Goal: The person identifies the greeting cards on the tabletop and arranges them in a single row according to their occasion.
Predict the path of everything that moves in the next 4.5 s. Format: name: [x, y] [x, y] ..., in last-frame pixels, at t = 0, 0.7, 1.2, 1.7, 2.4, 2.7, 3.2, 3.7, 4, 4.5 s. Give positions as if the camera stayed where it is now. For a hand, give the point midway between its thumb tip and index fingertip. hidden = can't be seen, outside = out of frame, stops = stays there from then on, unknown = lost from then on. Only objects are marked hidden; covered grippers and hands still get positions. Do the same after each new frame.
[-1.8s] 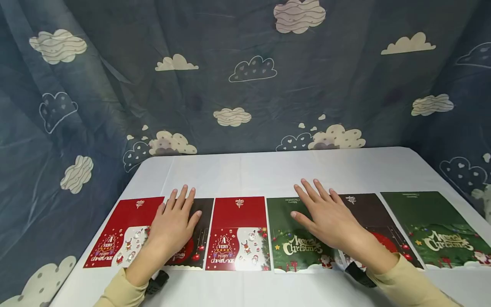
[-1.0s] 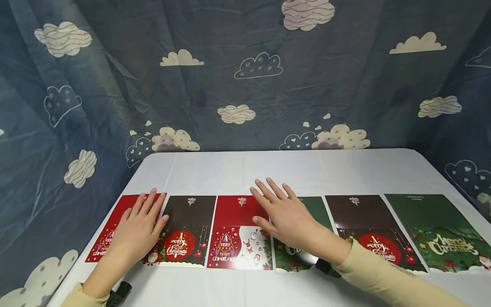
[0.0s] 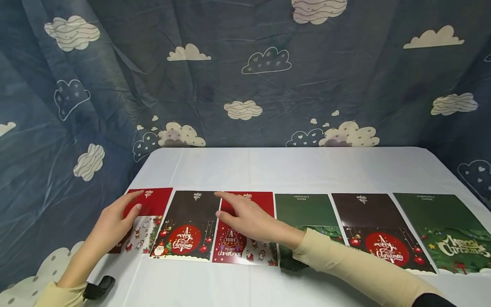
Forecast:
left hand: [151, 199] [177, 206] [179, 207] [180, 207] [171, 197] [170, 195] [169, 192] [165, 194] [160, 196] [152, 200]

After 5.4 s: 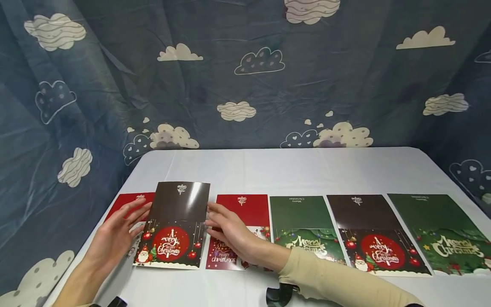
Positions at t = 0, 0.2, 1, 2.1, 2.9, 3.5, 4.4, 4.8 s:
dark brown Christmas card: [175, 222] [177, 218] [175, 201] [174, 180] [168, 173] [168, 172] [166, 173] [163, 173]
left hand: [147, 201] [147, 198] [150, 181] [150, 158] [147, 152] [149, 150] [148, 156] [148, 157]
right hand: [216, 206] [216, 204] [212, 193] [204, 172] [198, 164] [198, 161] [193, 164] [194, 164]

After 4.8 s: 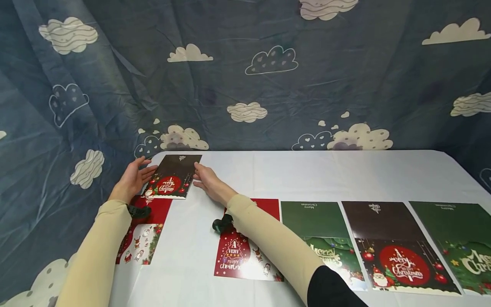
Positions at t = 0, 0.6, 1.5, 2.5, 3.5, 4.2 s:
left hand: [158, 159] [160, 155] [185, 166] [254, 187] [326, 222] [363, 220]
right hand: [204, 166] [204, 163] [226, 170] [319, 179] [415, 206] [439, 226]

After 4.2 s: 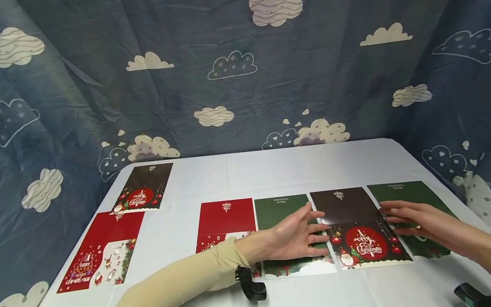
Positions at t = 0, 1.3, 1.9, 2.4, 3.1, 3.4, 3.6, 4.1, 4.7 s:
dark brown Christmas card: [356, 223] [348, 213] [331, 198] [296, 187] [252, 185] [238, 183] [226, 179] [205, 177] [191, 177]
left hand: [325, 207] [314, 200] [295, 185] [262, 175] [225, 176] [212, 175] [202, 172] [179, 168] [164, 165]
right hand: [389, 205] [388, 190] [374, 180] [336, 172] [292, 170] [276, 167] [264, 165] [240, 160] [222, 159]

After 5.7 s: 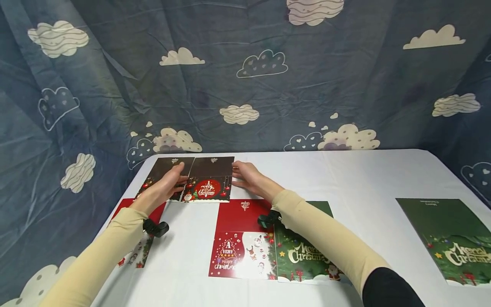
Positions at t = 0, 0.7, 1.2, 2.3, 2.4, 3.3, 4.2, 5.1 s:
green Christmas card: [308, 236] [308, 236] [308, 236] [308, 236] [308, 236] [309, 239] [299, 219] [274, 192]
left hand: [190, 164] [197, 168] [231, 178] [277, 218] [277, 218] [278, 222] [267, 204] [249, 178]
right hand: [239, 165] [254, 165] [280, 168] [339, 199] [342, 204] [347, 220] [337, 202] [311, 177]

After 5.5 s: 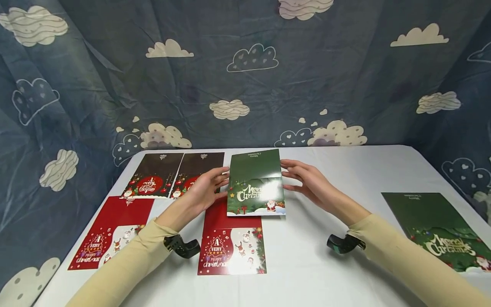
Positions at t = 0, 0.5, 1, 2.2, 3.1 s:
green Christmas card: [255, 181] [248, 176] [245, 177] [247, 175] [248, 174]
left hand: [235, 169] [230, 163] [227, 163] [232, 161] [268, 179]
right hand: [291, 166] [280, 163] [276, 161] [280, 161] [315, 165]

